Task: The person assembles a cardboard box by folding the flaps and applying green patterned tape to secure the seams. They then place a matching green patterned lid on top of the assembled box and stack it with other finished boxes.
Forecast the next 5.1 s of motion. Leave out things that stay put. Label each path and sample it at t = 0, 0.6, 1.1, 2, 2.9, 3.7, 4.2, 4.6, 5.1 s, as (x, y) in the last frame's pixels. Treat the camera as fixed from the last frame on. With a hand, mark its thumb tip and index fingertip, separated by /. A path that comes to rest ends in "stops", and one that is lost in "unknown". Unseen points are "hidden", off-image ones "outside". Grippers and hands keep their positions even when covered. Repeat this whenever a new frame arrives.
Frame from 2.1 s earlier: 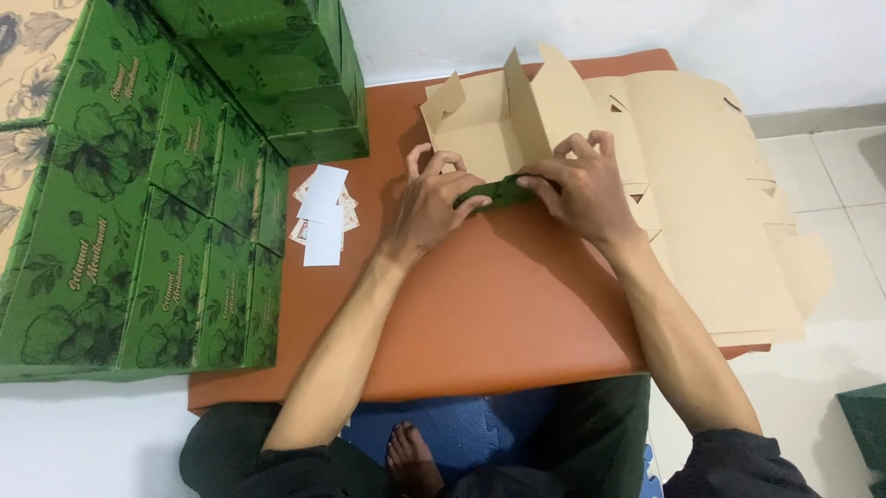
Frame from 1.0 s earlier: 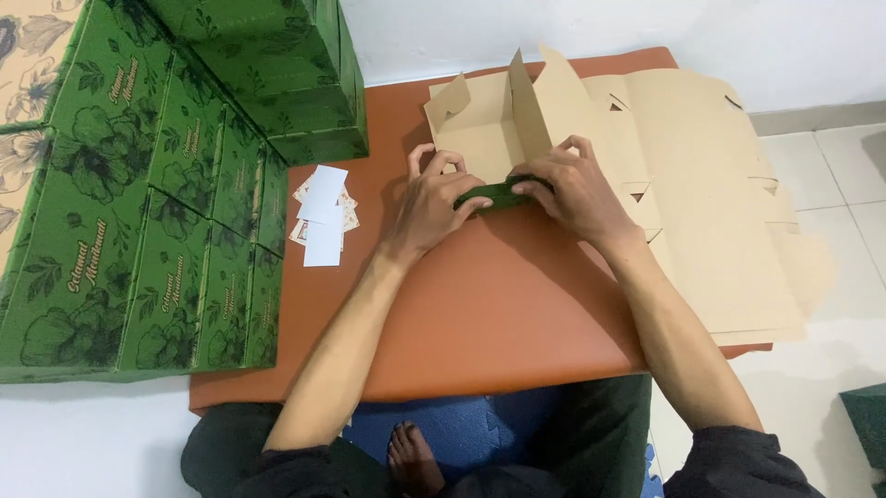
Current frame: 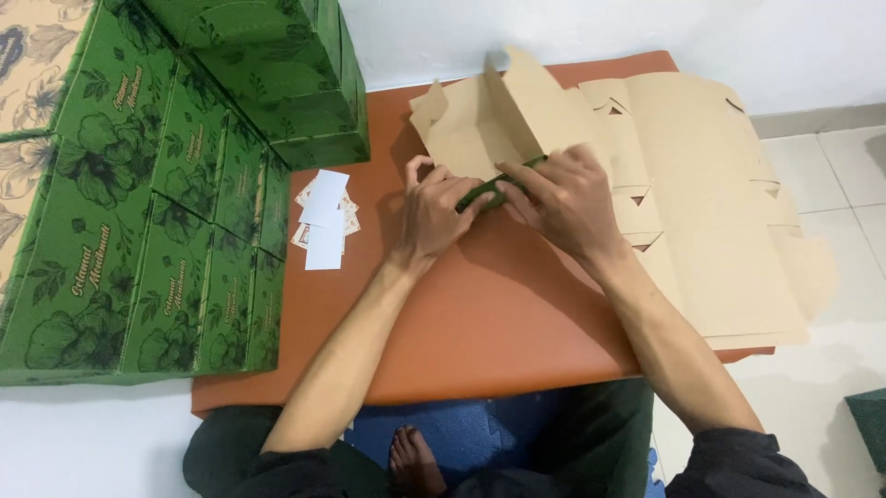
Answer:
green and tan floral cardboard box: (487, 142) (489, 184) (493, 197) (480, 178) (479, 158) stops
left hand: (489, 193)/(479, 188) (416, 175)/(440, 159) (454, 198)/(458, 194) (481, 264)/(483, 222) (474, 199)/(487, 178) (473, 199)/(482, 178) (450, 195)/(490, 179) (458, 222)/(463, 219) (457, 197)/(456, 190)
right hand: (501, 181)/(503, 168) (540, 197)/(551, 204) (571, 152)/(559, 143) (517, 219)/(527, 217) (515, 225)/(523, 211) (524, 192)/(535, 188) (511, 197)/(526, 187) stops

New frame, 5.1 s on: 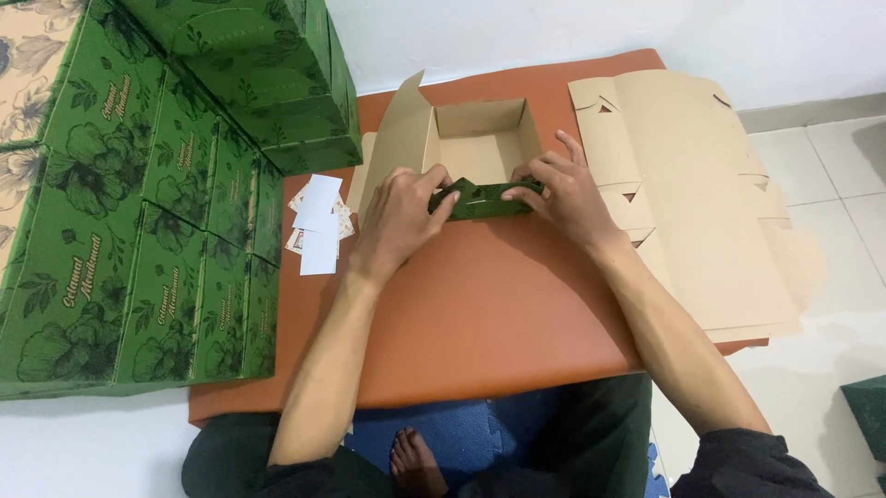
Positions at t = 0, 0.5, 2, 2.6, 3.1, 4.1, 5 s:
green and tan floral cardboard box: (475, 160) (475, 161) (490, 187) (491, 190) (492, 171) (486, 177) (485, 174)
left hand: (451, 198)/(449, 191) (463, 196)/(468, 190) (400, 178)/(441, 164) (397, 142)/(396, 124) (390, 139)/(371, 107) (420, 173)/(426, 119) (436, 193)/(437, 138)
right hand: (507, 192)/(517, 182) (504, 199)/(515, 189) (562, 148)/(544, 188) (553, 141)/(566, 98) (586, 119)/(614, 96) (542, 164)/(551, 107) (534, 217)/(510, 162)

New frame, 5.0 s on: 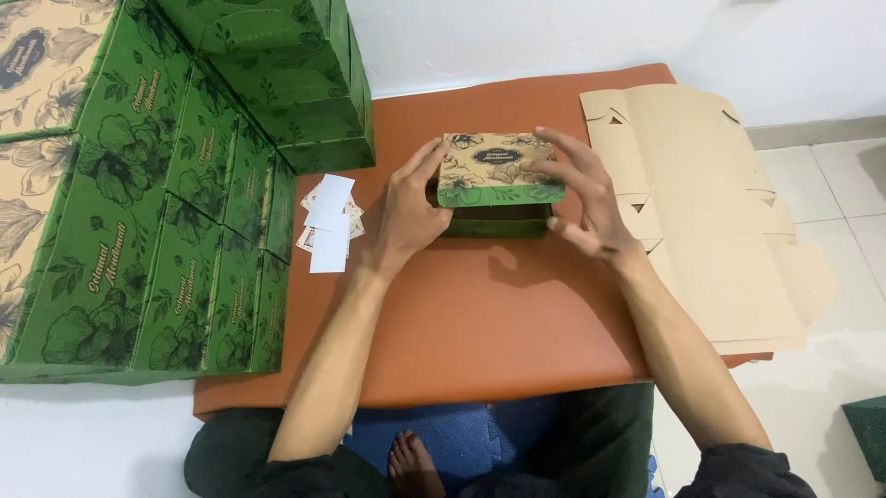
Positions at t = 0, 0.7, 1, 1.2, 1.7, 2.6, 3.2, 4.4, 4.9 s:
green and tan floral cardboard box: (498, 180) (494, 176) (494, 176) (493, 176) (492, 177) (491, 176) (483, 141) hidden hidden
left hand: (448, 196)/(451, 143) (456, 209)/(475, 184) (463, 231)/(475, 188) (469, 233)/(485, 181) (470, 225)/(489, 193) (475, 240)/(455, 139) (486, 210)/(431, 125) (470, 216)/(466, 150) (485, 221)/(484, 157)
right hand: (546, 223)/(523, 169) (520, 205)/(512, 192) (511, 221)/(507, 195) (504, 225)/(499, 184) (499, 217)/(490, 195) (502, 215)/(491, 198) (527, 169)/(544, 122) unknown

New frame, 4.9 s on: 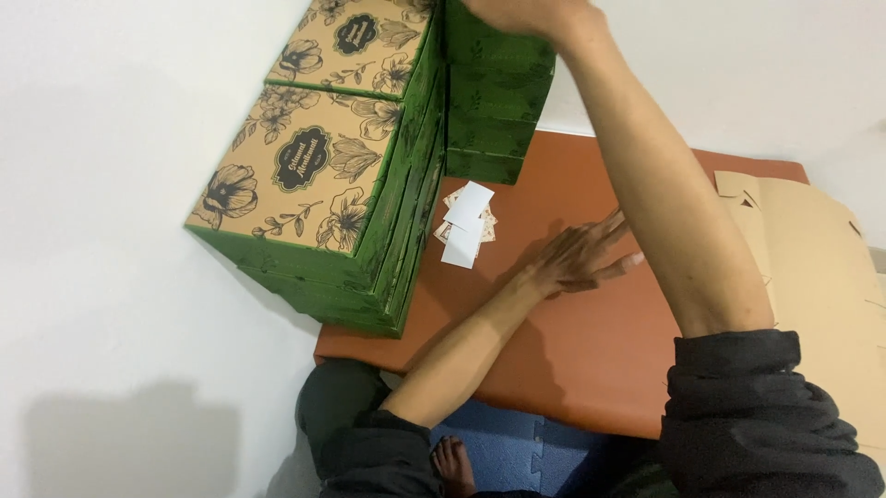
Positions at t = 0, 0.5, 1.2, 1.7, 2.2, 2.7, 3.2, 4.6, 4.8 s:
flat die-cut cardboard box blank: (810, 297) (810, 297) (815, 317) (823, 299) (692, 264) (656, 251) (639, 206) stops
left hand: (641, 261)/(651, 204) (625, 230)/(627, 190) (623, 236)/(624, 215) (619, 233)/(617, 210) (627, 233)/(599, 162) (582, 213)/(597, 194) (595, 203)/(583, 172) (620, 274)/(660, 255) (620, 275)/(641, 276)

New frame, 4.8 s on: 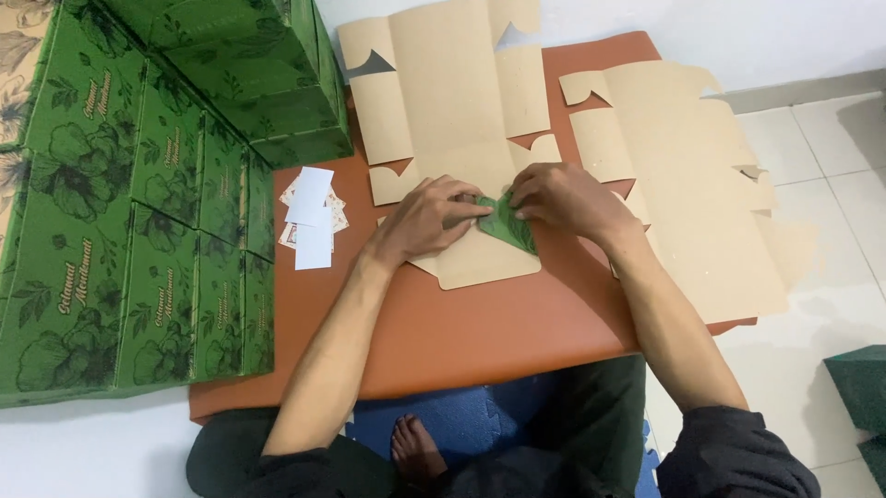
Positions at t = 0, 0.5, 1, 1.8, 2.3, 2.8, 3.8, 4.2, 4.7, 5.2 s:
left hand: (469, 221)/(489, 215) (473, 223)/(489, 217) (473, 222)/(490, 216) (414, 170)/(415, 179) (410, 162)/(415, 175) (432, 216)/(453, 188) (427, 219)/(438, 198) (426, 220)/(426, 189) (426, 216)/(424, 186) (455, 193)/(467, 187)
right hand: (523, 214)/(514, 205) (534, 243)/(517, 205) (537, 254)/(520, 208) (555, 201)/(540, 169) (488, 226)/(498, 203) (476, 229)/(467, 214) (456, 279)/(443, 269) (456, 285)/(446, 273) (446, 302)/(454, 275) (471, 295)/(475, 241)

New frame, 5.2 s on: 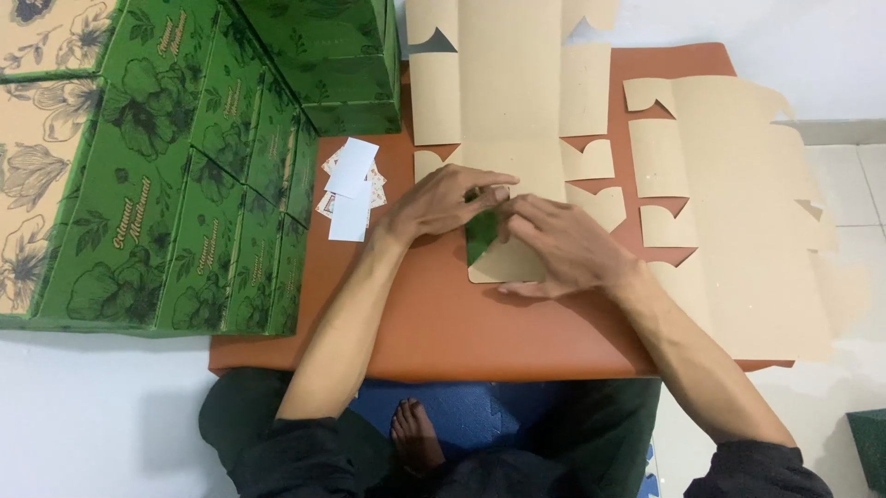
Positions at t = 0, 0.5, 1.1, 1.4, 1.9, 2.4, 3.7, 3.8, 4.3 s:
left hand: (507, 186)/(517, 182) (484, 221)/(468, 212) (482, 266)/(487, 227) (486, 273)/(486, 223) (485, 273)/(488, 221) (483, 273)/(487, 222) (520, 223)/(533, 153) (524, 216)/(538, 155) (523, 209)/(528, 174)
right hand: (502, 292)/(515, 238) (523, 289)/(523, 238) (501, 265)/(517, 235) (498, 265)/(513, 232) (521, 272)/(518, 232) (547, 276)/(526, 215) (565, 167)/(556, 137) (562, 174)/(549, 167) (560, 176)/(559, 169)

